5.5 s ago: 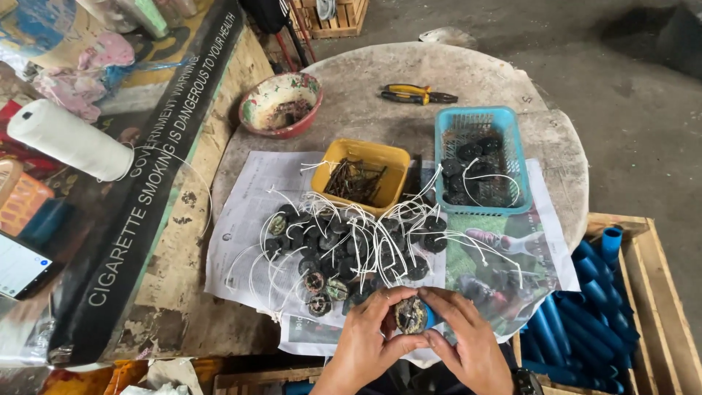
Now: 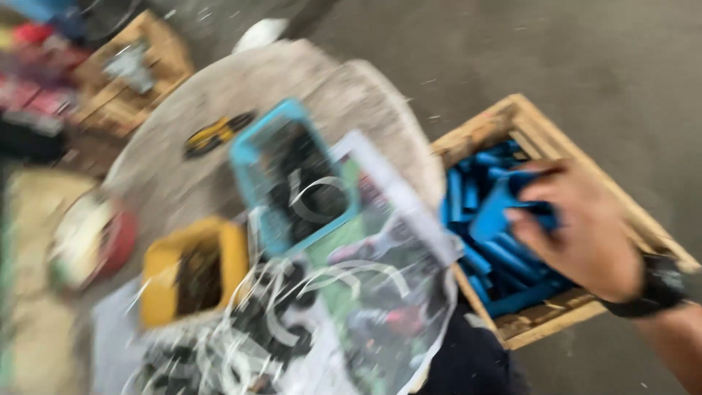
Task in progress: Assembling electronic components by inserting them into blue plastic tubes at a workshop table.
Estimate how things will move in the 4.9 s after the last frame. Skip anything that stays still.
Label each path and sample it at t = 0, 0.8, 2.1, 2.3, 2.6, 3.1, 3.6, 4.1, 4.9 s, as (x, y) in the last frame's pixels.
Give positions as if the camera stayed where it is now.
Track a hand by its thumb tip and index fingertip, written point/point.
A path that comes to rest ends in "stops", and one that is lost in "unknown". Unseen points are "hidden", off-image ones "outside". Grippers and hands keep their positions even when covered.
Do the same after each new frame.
blue plastic tube: (507, 204) (341, 354) (351, 329) (349, 332) (344, 338) (327, 364) (320, 380) outside (332, 385)
right hand: (511, 218)/(525, 199) (346, 383)/(344, 331) (352, 369)/(350, 310) (351, 368)/(347, 311) (347, 375)/(347, 319) outside/(337, 357) outside/(323, 352) outside/(322, 357) outside/(331, 365)

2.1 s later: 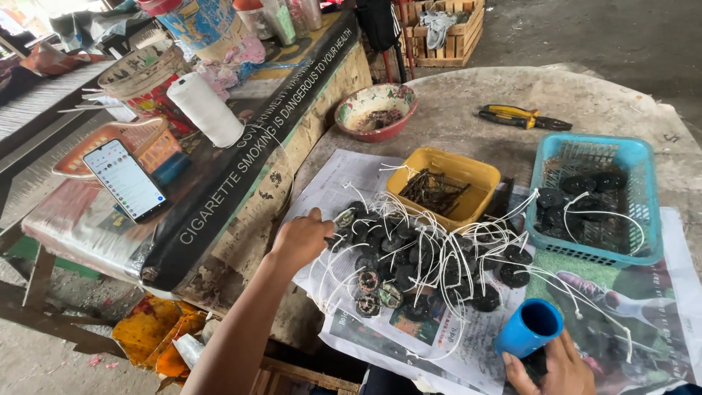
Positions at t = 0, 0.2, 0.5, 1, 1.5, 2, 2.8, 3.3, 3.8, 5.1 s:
blue plastic tube: (529, 329) (528, 329) (525, 328) (519, 329) (519, 331) (509, 341) (517, 344) (523, 342) (514, 350) (461, 308)
round mottled black disc with white string: (332, 240) (332, 230) (332, 218) (459, 209) (529, 252) (534, 289) (690, 302) (556, 314) (550, 324) (397, 260)
left hand: (318, 241)/(329, 237) (319, 230)/(320, 224) (319, 230)/(318, 222) (435, 240)/(427, 212) (499, 272)/(495, 254) (499, 297)/(498, 287) (647, 315)/(652, 304) (531, 327)/(536, 317) (510, 318)/(537, 321) (411, 276)/(399, 250)
right hand: (504, 353)/(537, 317) (506, 351)/(537, 316) (504, 351)/(536, 320) (508, 352)/(525, 332) (520, 350)/(535, 318) (519, 356)/(533, 320) (507, 363)/(529, 332) (507, 361)/(526, 331) (501, 364)/(526, 326) (587, 370)/(561, 322)

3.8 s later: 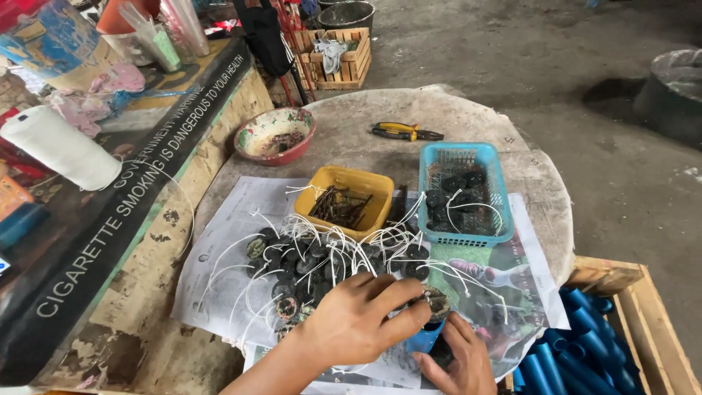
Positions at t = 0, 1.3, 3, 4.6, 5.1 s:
blue plastic tube: (423, 337) (370, 310) (574, 362) (415, 322) (371, 277)
round mottled black disc with white string: (432, 305) (307, 278) hidden hidden hidden
left hand: (402, 308)/(423, 305) (321, 290)/(308, 268) (381, 389)/(394, 393) (252, 254)/(262, 247) unknown
right hand: (415, 353)/(430, 313) (472, 337)/(452, 302) (628, 337)/(599, 327) (425, 315)/(423, 313) (399, 232)/(387, 244)

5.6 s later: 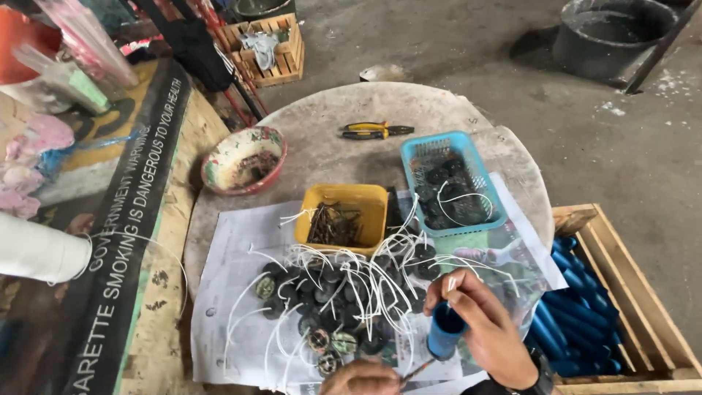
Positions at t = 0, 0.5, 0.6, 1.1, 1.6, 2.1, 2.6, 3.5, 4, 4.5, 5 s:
blue plastic tube: (445, 331) (468, 325) (467, 326) (464, 326) (454, 335) (449, 340) (447, 336) (446, 347) (442, 351) (441, 350) (445, 355)
rusty nail: (418, 370) (466, 324) (466, 322) (457, 320) (436, 327) (435, 341) (437, 340) (444, 348) (449, 348) (453, 347) (470, 359)
left hand: (345, 378)/(390, 373) (463, 336)/(455, 336) (462, 336)/(455, 332) (455, 330)/(443, 330) (436, 331)/(428, 343) (413, 337)/(426, 368) (420, 343)/(424, 384) (431, 359)/(425, 390) (436, 356)/(426, 393) (434, 361)/outside (442, 372)/outside
right hand: (452, 290)/(447, 299) (472, 288)/(469, 297) (474, 288)/(471, 298) (468, 293)/(468, 301) (451, 318)/(450, 327) (444, 356)/(437, 331) (446, 357)/(434, 319) (462, 341)/(444, 336) (456, 343)/(446, 348) (454, 367)/(437, 329) (458, 381)/(441, 343)

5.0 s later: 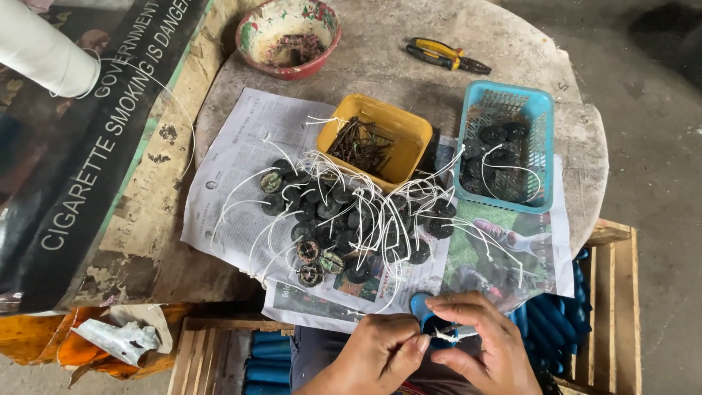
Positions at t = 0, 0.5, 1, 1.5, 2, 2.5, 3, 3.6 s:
blue plastic tube: (433, 320) (437, 323) (477, 295) (460, 308) hidden hidden hidden hidden
round mottled black disc with white string: hidden hidden (406, 305) (440, 301) (463, 312) (440, 298) (436, 296) (418, 289)
rusty nail: (458, 336) (450, 336) (550, 276) hidden hidden hidden hidden hidden
left hand: (426, 336)/(395, 352) (430, 338)/(408, 358) (421, 332)/(414, 273) (448, 325)/(436, 273) (447, 324)/(447, 284) (420, 310)/(409, 278) (415, 294)/(408, 276) (405, 286)/(405, 266)
right hand: (437, 350)/(433, 307) (424, 348)/(432, 305) (540, 285)/(520, 270) (482, 311)/(501, 264) (448, 342)/(463, 287) (426, 325)/(432, 270) (430, 323)/(424, 270) (415, 317)/(412, 259)

